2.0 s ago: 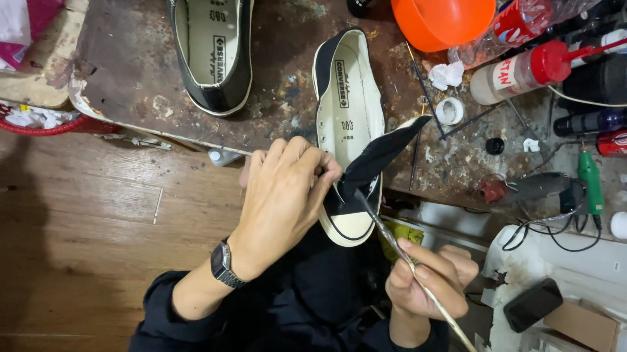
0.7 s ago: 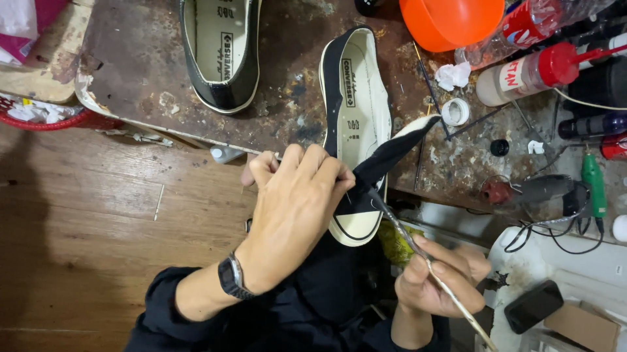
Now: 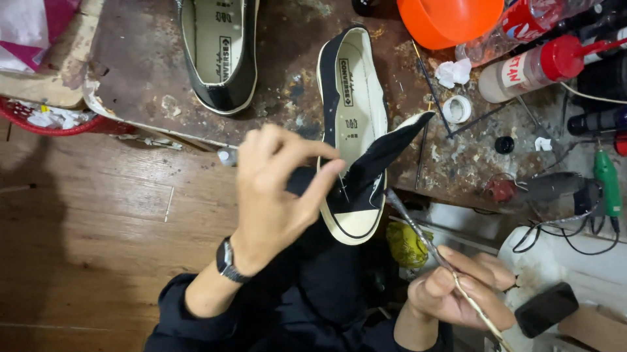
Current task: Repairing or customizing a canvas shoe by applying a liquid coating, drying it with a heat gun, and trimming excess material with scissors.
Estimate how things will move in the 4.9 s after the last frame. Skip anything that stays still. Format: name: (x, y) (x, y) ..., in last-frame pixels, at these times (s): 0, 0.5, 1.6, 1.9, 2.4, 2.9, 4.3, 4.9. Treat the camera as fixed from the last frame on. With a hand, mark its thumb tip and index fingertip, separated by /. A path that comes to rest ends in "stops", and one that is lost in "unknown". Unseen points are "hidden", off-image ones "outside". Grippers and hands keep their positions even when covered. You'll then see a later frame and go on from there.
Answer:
wooden-handled paintbrush: (449, 269) (448, 267) (507, 224) (544, 214) (534, 170) (529, 164) (503, 159) (485, 158)
left hand: (340, 162)/(332, 154) (342, 177)/(331, 162) (321, 240)/(323, 235) (294, 237)/(294, 240) (297, 257)/(298, 257) (323, 264)/(319, 262) (286, 233)/(293, 233) (321, 251)/(319, 249)
right hand: (445, 278)/(472, 285) (442, 269)/(469, 276) (528, 227)/(533, 198) (548, 218)/(562, 205) (542, 189)/(537, 169) (527, 177)/(520, 166) (497, 173)/(492, 164) (485, 168)/(479, 164)

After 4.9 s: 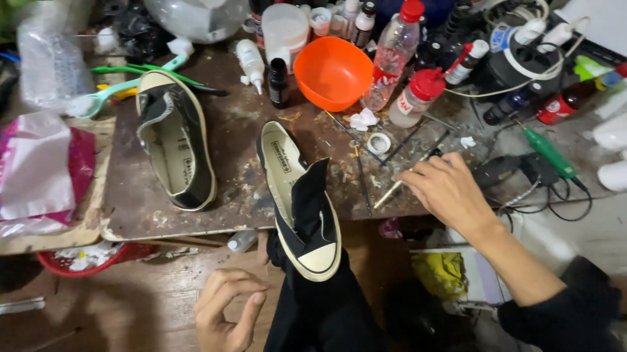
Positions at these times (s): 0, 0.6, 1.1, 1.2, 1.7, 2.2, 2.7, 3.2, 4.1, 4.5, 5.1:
left hand: (264, 289)/(267, 289) (262, 289)/(266, 290) (291, 295)/(293, 292) (312, 302)/(312, 298) (349, 320)/(351, 314) (373, 342)/(378, 338) (369, 333)/(373, 325) (338, 331)/(342, 313) (335, 347)/(342, 339) outside/(354, 349) (341, 351)/(346, 346)
right hand: (409, 183)/(402, 182) (408, 170)/(398, 166) (416, 237)/(410, 218) (416, 254)/(411, 239) (398, 270)/(391, 259) (385, 271)/(379, 261) (383, 268)/(376, 258) (369, 276)/(367, 266) (367, 282)/(362, 275) (372, 285)/(368, 276) (370, 286)/(366, 279)

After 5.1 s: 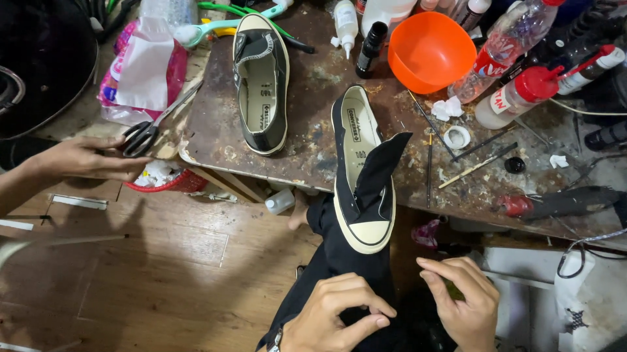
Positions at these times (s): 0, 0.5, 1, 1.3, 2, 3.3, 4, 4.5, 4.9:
black-handled scissors: (157, 122) (157, 122) (157, 122) (157, 122) (163, 113) (489, 265) (451, 245) (440, 227) (439, 219)
left hand: (390, 316)/(393, 314) (382, 312)/(385, 309) (375, 306)/(376, 304) (374, 303)/(377, 303) (170, 138)/(142, 120) (382, 251)/(378, 239) (365, 191)/(363, 187) (361, 188)/(358, 188) (359, 189)/(357, 187)
right hand: (423, 270)/(421, 262) (419, 269)/(417, 259) (417, 267)/(416, 258) (418, 268)/(417, 260) (430, 265)/(428, 258) (437, 288)/(448, 254) (462, 288)/(420, 279) (448, 272)/(413, 267) (448, 264)/(410, 265)

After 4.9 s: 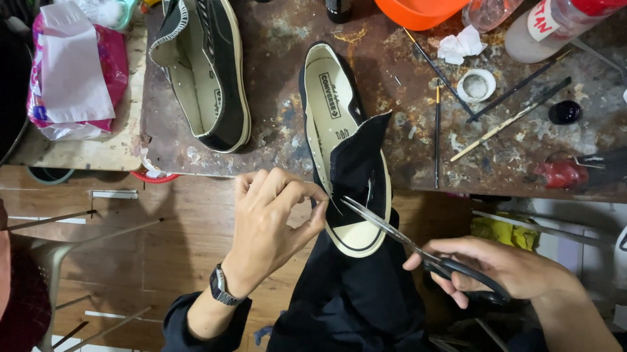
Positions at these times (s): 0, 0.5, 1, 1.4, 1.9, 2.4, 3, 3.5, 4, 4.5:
black-handled scissors: (416, 250) (422, 251) (431, 252) (438, 259) (452, 261) (520, 207) (435, 108) (431, 96) (436, 101) (440, 102)
left hand: (324, 197)/(319, 198) (334, 187)/(325, 187) (335, 189)/(317, 183) (343, 190)/(319, 192) (332, 191)/(324, 195) (313, 166)/(321, 152) (322, 178)/(340, 167) (341, 200)/(330, 182) (334, 192)/(327, 193) (333, 201)/(327, 203)
right hand: (447, 280)/(407, 269) (453, 280)/(413, 269) (461, 285)/(417, 273) (467, 292)/(421, 276) (478, 291)/(426, 276) (486, 271)/(467, 213) (400, 154)/(419, 114) (403, 138)/(420, 103) (403, 143)/(424, 103) (400, 144)/(423, 101)

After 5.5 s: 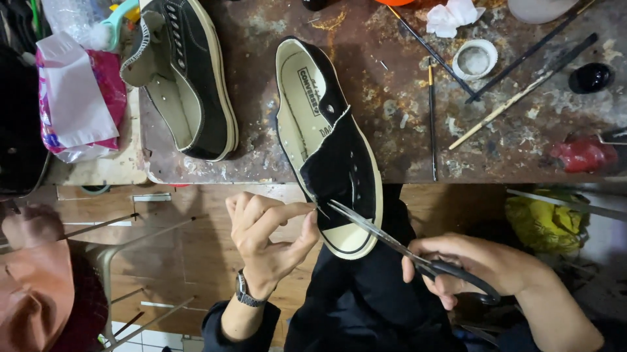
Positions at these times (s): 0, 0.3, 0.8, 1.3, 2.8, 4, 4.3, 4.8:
black-handled scissors: (404, 251) (400, 248) (396, 247) (395, 245) (457, 262) (413, 246) (179, 271) (132, 156)
left hand: (313, 209)/(311, 211) (315, 208)/(313, 211) (316, 210)/(315, 213) (320, 212)/(318, 219) (247, 254)/(248, 255) (239, 245)/(252, 240) (196, 315)/(209, 262) (125, 173)/(124, 162)
right hand: (423, 272)/(411, 281) (426, 273)/(409, 275) (415, 270)/(402, 274) (412, 280)/(404, 273) (506, 310)/(452, 281) (404, 331)/(431, 258) (233, 308)/(215, 274) (382, 289)/(373, 271)

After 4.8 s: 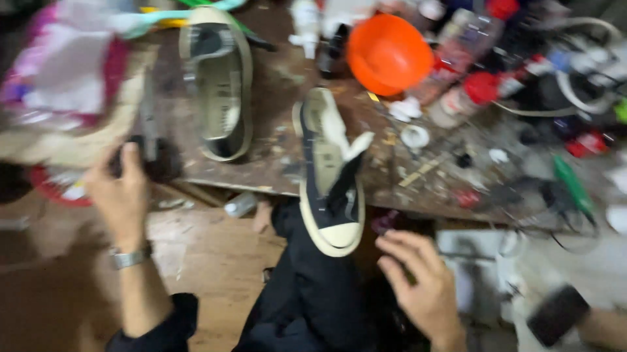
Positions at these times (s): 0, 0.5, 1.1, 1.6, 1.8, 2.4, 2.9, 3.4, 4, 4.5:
wooden-handled paintbrush: (429, 165) (429, 165) (437, 165) (530, 205) (540, 212) (538, 234) (561, 205) (517, 180) (542, 246) (400, 266)
black-handled scissors: (147, 132) (165, 130) stops
left hand: (128, 147)/(126, 137) (152, 166)/(156, 176) (321, 192)/(310, 191) (311, 186)/(320, 175) (314, 192)/(310, 183) (308, 195)/(314, 191) (310, 201)/(321, 190) (309, 205)/(320, 192) (305, 207)/(314, 192) (287, 208)/(304, 193)
right hand: (385, 260)/(381, 244) (470, 172)/(459, 164) (473, 170)/(439, 159) (514, 197)/(518, 191) (531, 210)/(537, 209) (545, 242)/(546, 240) (554, 194)/(550, 189) (514, 175)/(505, 171) (524, 228)/(527, 228) (383, 275)/(393, 259)

